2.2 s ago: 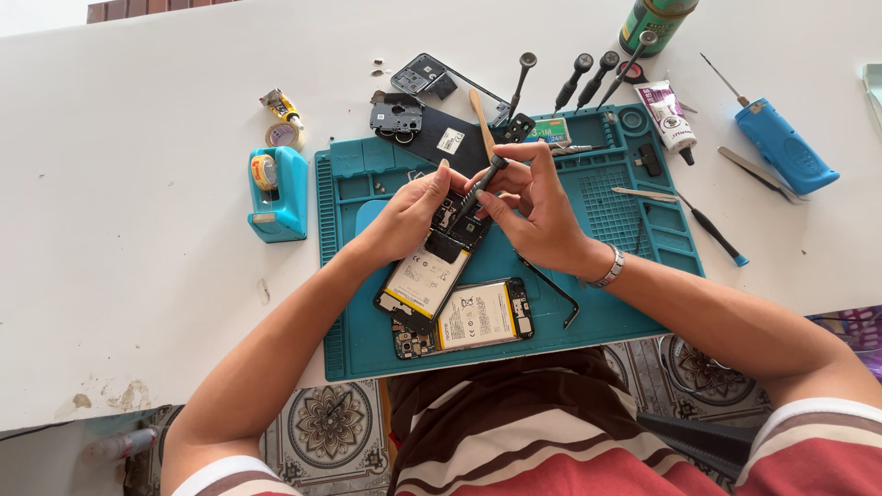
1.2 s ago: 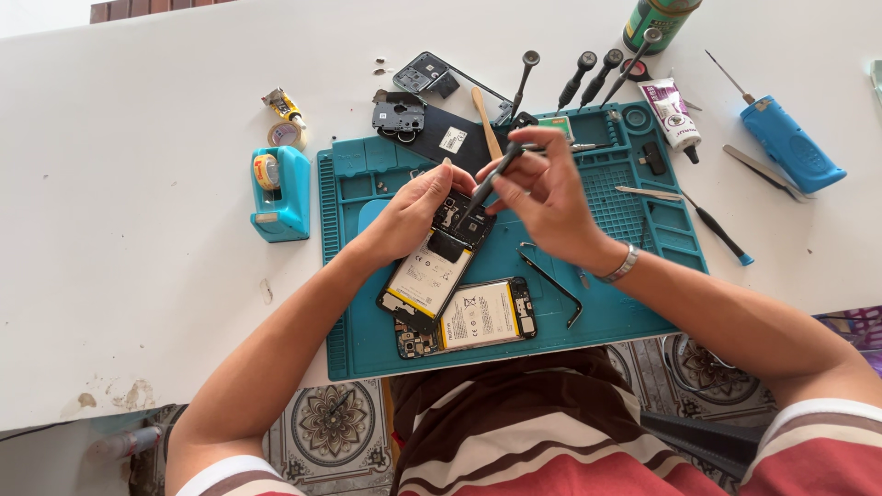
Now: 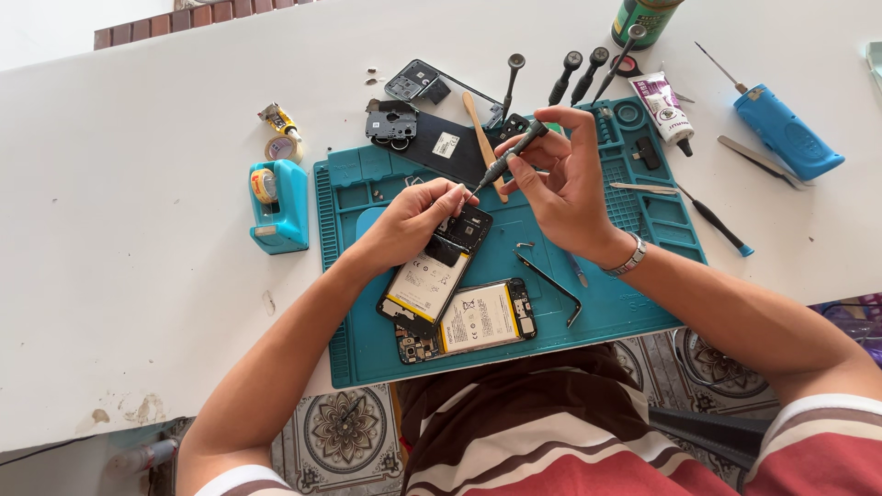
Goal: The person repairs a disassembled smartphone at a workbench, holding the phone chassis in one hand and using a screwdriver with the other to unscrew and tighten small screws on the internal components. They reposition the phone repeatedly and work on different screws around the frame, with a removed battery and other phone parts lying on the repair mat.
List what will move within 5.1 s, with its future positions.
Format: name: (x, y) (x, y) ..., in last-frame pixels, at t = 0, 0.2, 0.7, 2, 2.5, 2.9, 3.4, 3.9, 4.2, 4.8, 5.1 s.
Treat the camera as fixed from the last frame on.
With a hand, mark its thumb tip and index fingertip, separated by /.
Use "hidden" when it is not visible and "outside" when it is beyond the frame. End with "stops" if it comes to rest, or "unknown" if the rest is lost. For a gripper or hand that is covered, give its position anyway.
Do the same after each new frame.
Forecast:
black precision screwdriver: (503, 161) (505, 160) (503, 160) (503, 163) (473, 209) (472, 208) (465, 221) stops
right hand: (514, 163)/(535, 121) (515, 160)/(538, 119) (514, 163)/(537, 123) (510, 169)/(532, 127) (485, 218)/(488, 182) (483, 218)/(483, 180) (474, 237)/(467, 203) (486, 231)/(475, 203) (481, 226)/(473, 196) (472, 238)/(467, 202) (472, 244)/(466, 200)

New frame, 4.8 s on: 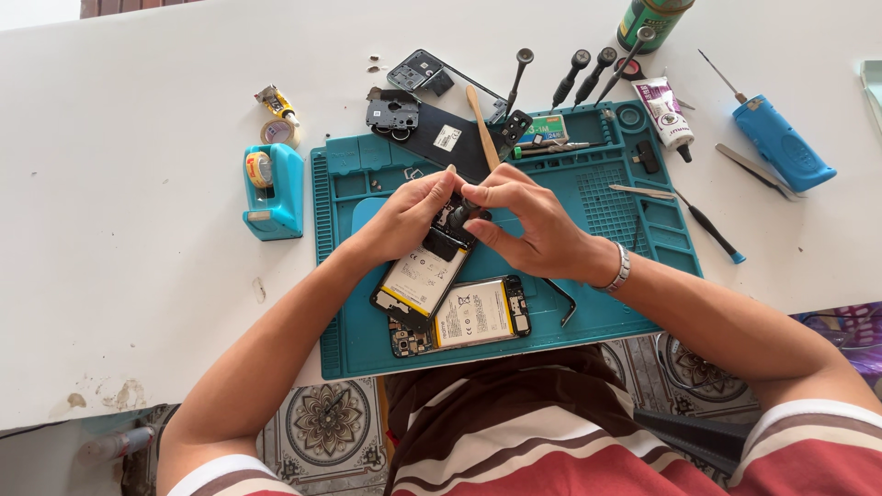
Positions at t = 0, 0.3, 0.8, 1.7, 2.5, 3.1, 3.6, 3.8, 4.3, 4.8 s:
black precision screwdriver: (459, 215) (459, 215) (458, 220) (458, 215) (497, 175) (512, 165) (501, 169) stops
left hand: (448, 179)/(465, 207) (449, 178)/(467, 204) (450, 176)/(471, 205) (448, 177)/(471, 204) (452, 174)/(474, 206) (469, 196)/(475, 206) stops
right hand: (467, 234)/(464, 197) (467, 240)/(463, 195) (466, 244)/(462, 205) (453, 237)/(455, 197) (492, 194)/(492, 142) (509, 173)/(535, 122) (500, 182)/(523, 129) (503, 183)/(527, 131) stops

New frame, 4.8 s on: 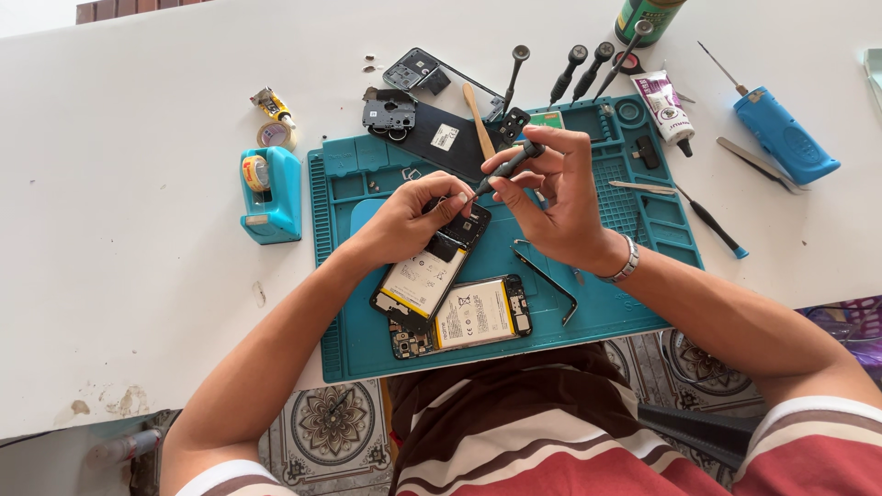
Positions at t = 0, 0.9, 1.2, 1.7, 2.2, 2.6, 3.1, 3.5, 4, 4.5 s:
black precision screwdriver: (502, 169) (505, 169) (508, 169) (497, 171) (491, 174) (498, 175) (491, 175) (485, 177) (482, 182) (481, 184)
left hand: (466, 201)/(470, 211) (467, 198)/(470, 209) (448, 175)/(471, 188) (440, 171)/(473, 190) (440, 170)/(472, 192) (443, 169)/(477, 194) (439, 170)/(473, 196) stops
right hand: (500, 183)/(526, 134) (502, 182)/(529, 134) (503, 180)/(525, 130) (492, 188)/(498, 136) (486, 189)/(486, 140) (497, 190)/(491, 147) (493, 193)/(485, 143) (485, 196)/(478, 144) (481, 204)/(475, 154) (483, 207)/(472, 153)

